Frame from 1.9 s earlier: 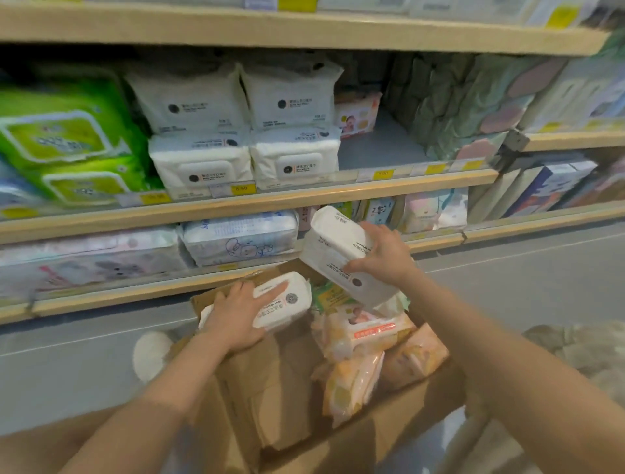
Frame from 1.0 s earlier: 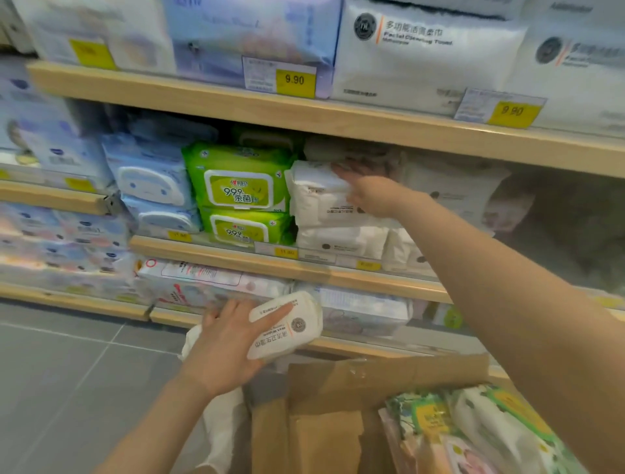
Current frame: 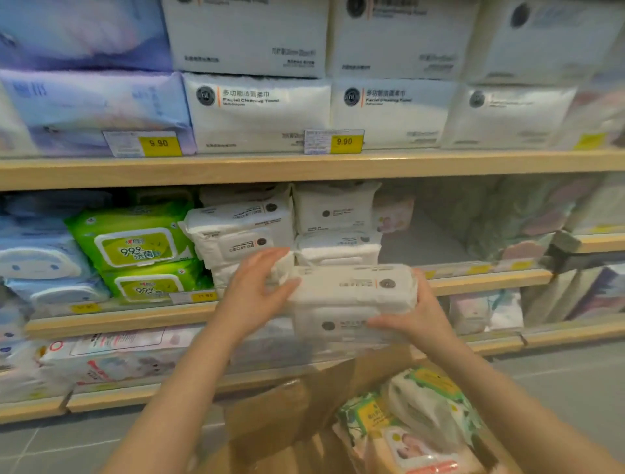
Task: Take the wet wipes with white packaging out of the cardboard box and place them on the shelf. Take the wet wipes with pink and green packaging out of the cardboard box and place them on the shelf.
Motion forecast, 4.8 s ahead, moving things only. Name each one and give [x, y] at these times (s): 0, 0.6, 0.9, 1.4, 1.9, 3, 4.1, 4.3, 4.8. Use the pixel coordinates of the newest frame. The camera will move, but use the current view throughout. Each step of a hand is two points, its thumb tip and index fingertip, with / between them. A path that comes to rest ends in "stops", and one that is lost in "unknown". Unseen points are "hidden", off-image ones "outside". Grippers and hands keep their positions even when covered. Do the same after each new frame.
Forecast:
white wet wipes pack: [239, 231] [239, 231] [241, 231] [255, 235] stops
white wet wipes pack: [352, 301] [337, 224] [332, 227] stops
green wet wipes pack: [433, 406] [433, 406] [433, 406] [421, 401] [421, 404] [475, 427] [522, 282] [515, 279] [507, 272]
pink baby wipes pack: [420, 453] [420, 453] [420, 453] [420, 453] [423, 465] [392, 458] [423, 247] [417, 247] [399, 233]
left hand: [301, 277]/[289, 244] [272, 257]/[268, 208] [269, 254]/[265, 218] [399, 436]/[391, 385] outside/[399, 428] outside/[383, 427] [440, 253]/[437, 238] [438, 255]/[441, 237] [408, 240]/[415, 214]
right hand: [366, 327]/[390, 273] [351, 237]/[357, 227] [379, 247]/[403, 225] [429, 413]/[444, 370] [431, 419]/[442, 374] [484, 454]/[478, 387] [522, 299]/[554, 269] [519, 299]/[549, 264] [511, 293]/[541, 257]

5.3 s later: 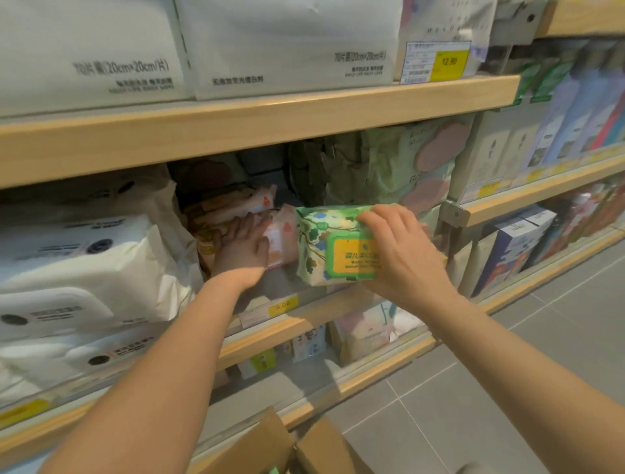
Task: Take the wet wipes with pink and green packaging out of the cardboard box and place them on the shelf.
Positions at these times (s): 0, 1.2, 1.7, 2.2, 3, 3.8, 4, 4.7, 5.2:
green wet wipes pack: [344, 245] [317, 253] [327, 248] [330, 246] [325, 249] [326, 259] stops
pink baby wipes pack: [249, 242] [249, 240] [249, 241] [248, 242] [242, 245] [241, 260] stops
left hand: [260, 235]/[265, 210] [286, 266]/[263, 208] [267, 247]/[253, 212] [267, 249]/[252, 213] [270, 256]/[256, 238] outside outside outside outside
right hand: [360, 271]/[363, 215] [322, 267]/[324, 225] [302, 252]/[302, 221] [293, 257]/[295, 218] [295, 254]/[309, 208] outside outside outside outside/[293, 470]

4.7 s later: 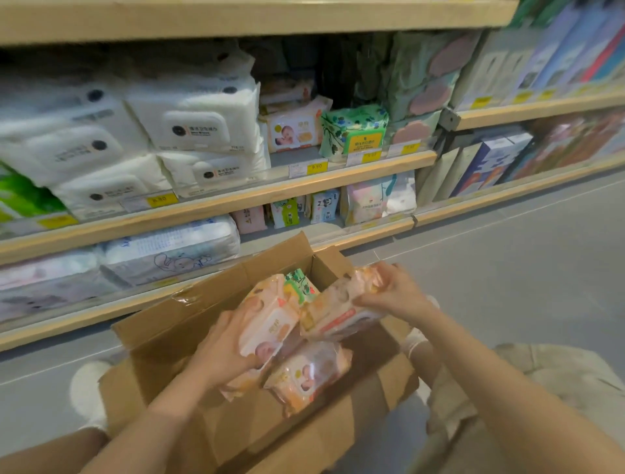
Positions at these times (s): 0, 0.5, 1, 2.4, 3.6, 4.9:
pink baby wipes pack: [342, 305] [283, 289] [270, 303] [306, 123] [298, 124] [295, 144]
pink baby wipes pack: [259, 332] [182, 333] [187, 319] [185, 240] [209, 223] [212, 218]
left hand: [271, 354]/[260, 299] [199, 355]/[178, 297] [199, 339]/[179, 287] [192, 265]/[171, 201] [215, 245]/[199, 189] [219, 245]/[200, 187]
right hand: [353, 301]/[362, 276] [302, 270]/[316, 260] [279, 308]/[285, 259] [306, 146]/[317, 94] [284, 133]/[282, 108] [295, 153]/[284, 122]

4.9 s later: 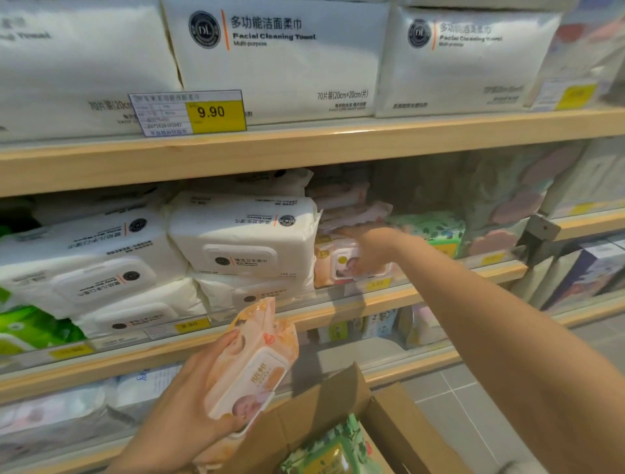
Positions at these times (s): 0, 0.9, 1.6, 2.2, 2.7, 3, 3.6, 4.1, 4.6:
pink baby wipes pack: [352, 258] [357, 260] [366, 262] stops
pink baby wipes pack: [246, 376] [263, 383] [450, 319] [534, 265] [561, 277] [561, 263] [566, 260] [469, 215] [356, 196]
left hand: [251, 422]/[236, 329] [272, 421]/[257, 334] [431, 362]/[445, 266] [426, 232]/[403, 211] [423, 254]/[394, 220] [430, 230]/[402, 209] [367, 217]/[364, 209] [371, 234]/[354, 232] [378, 233]/[360, 242]
right hand: [351, 269]/[338, 232] [348, 275]/[332, 231] [468, 353]/[477, 256] [544, 287]/[578, 235] [567, 288]/[612, 262] [565, 275]/[614, 245] [569, 279]/[605, 246] [467, 238]/[516, 192] [370, 197]/[379, 169]

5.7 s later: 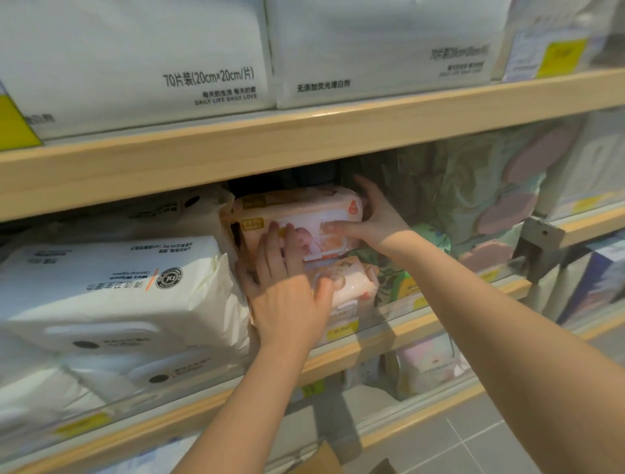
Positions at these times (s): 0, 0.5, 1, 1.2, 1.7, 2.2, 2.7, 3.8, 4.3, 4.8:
left hand: [319, 278]/[288, 231] outside/[307, 403] outside outside outside outside outside outside outside outside
right hand: [327, 225]/[356, 173] [380, 382]/[384, 311] outside outside outside outside outside outside outside outside

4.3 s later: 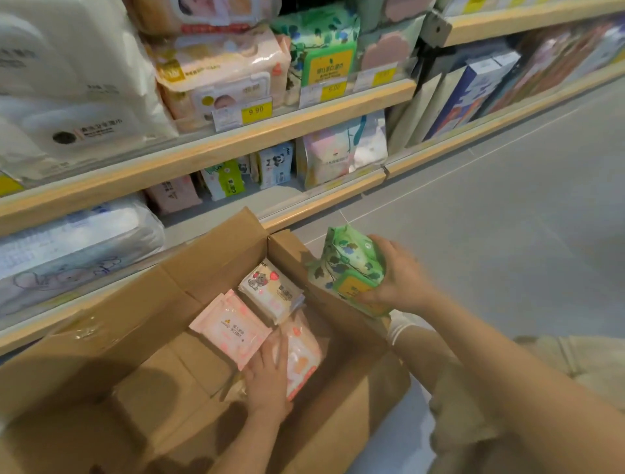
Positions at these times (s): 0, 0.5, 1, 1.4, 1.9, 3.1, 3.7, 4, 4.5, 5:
green wet wipes pack: [352, 271] [358, 271] [359, 203] [316, 0] outside outside stops
pink baby wipes pack: [285, 364] [269, 364] [178, 298] [163, 183] [192, 140] [252, 201] [227, 138] outside [189, 17] [213, 12]
left hand: [293, 394]/[278, 330] [280, 391]/[277, 331] [199, 352]/[169, 272] [171, 228]/[142, 116] [201, 179]/[190, 74] [183, 234]/[167, 164] [132, 39]/outside outside outside outside
right hand: [354, 295]/[365, 237] [354, 294]/[365, 230] [354, 239]/[370, 144] [317, 61]/outside [281, 8]/outside [313, 223]/[307, 129] [271, 171]/[202, 45] outside outside [153, 3]/outside

